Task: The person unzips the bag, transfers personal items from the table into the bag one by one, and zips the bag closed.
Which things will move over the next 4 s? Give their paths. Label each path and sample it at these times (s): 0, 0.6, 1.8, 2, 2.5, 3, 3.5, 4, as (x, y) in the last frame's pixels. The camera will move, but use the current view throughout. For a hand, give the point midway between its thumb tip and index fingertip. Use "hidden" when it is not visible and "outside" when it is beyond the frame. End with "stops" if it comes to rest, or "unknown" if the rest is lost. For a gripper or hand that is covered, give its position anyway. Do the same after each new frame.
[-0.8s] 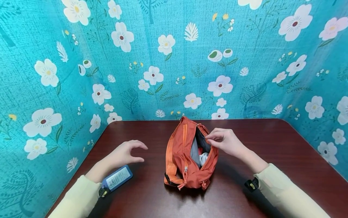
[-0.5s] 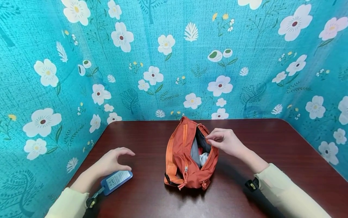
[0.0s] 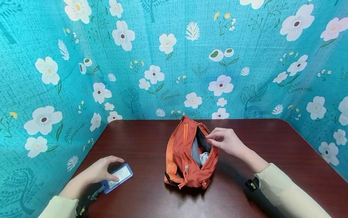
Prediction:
blue card holder: (117, 178) (118, 178) (118, 178) (118, 177) (120, 175) (122, 175) (134, 166) (153, 150)
left hand: (125, 171) (123, 175) (125, 176) (126, 176) (127, 172) (129, 170) (140, 161) (157, 148)

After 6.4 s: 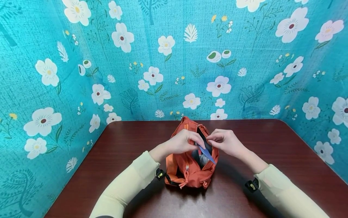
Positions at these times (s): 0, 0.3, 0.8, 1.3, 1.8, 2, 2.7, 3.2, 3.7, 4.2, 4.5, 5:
blue card holder: (206, 154) (204, 153) (202, 155) (199, 157) (202, 157) (203, 157) (203, 156) (202, 152) (202, 152) (203, 151) (203, 152) (204, 154)
left hand: (205, 149) (203, 146) (203, 148) (200, 151) (203, 149) (205, 150) (205, 146) (202, 141) (202, 141) (203, 141) (202, 141) (203, 146)

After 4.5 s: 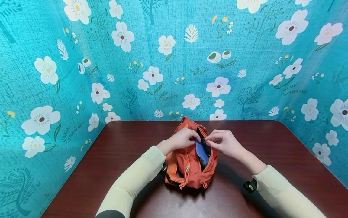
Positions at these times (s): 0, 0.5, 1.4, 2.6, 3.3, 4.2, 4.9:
left hand: (201, 142) (202, 146) (197, 138) (197, 127) (195, 123) stops
right hand: (209, 142) (208, 143) (209, 142) (208, 143) (209, 141) (201, 123) (201, 126)

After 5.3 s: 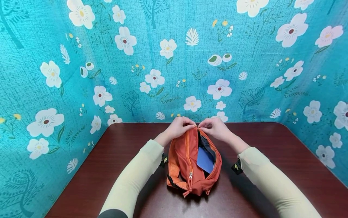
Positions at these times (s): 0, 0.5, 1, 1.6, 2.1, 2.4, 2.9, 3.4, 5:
orange waist bag: (194, 160) (193, 160) (194, 161) (194, 161) (194, 160) (194, 160) (193, 159) (192, 156) (195, 172)
left hand: (198, 126) (197, 124) (197, 124) (199, 127) (199, 125) (199, 124) (197, 124) (191, 124) (172, 122)
right hand: (202, 129) (203, 129) (203, 130) (203, 130) (205, 133) (206, 137) (206, 141) (209, 147) (211, 189)

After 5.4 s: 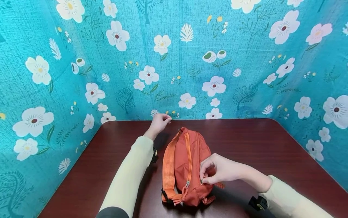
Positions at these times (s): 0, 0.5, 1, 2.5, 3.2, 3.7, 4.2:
orange waist bag: (189, 168) (190, 168) (190, 168) (192, 169) (192, 165) (190, 158) (191, 156)
left hand: (174, 120) (174, 124) (178, 143) (182, 172) (180, 165) (178, 152) (175, 150)
right hand: (206, 183) (206, 177) (204, 149) (198, 136) (204, 137) (212, 138) (215, 139)

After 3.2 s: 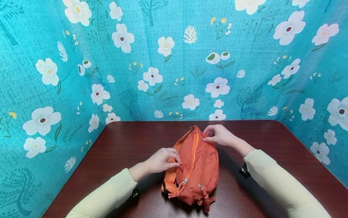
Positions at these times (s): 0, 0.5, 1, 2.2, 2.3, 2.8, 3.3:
orange waist bag: (195, 166) (192, 158) (193, 157) (195, 155) stops
left hand: (183, 166) (181, 153) (178, 151) (172, 154) (171, 151) (171, 144) (168, 144)
right hand: (207, 138) (216, 139) (218, 140) (225, 147) (226, 148) (226, 151) (231, 149)

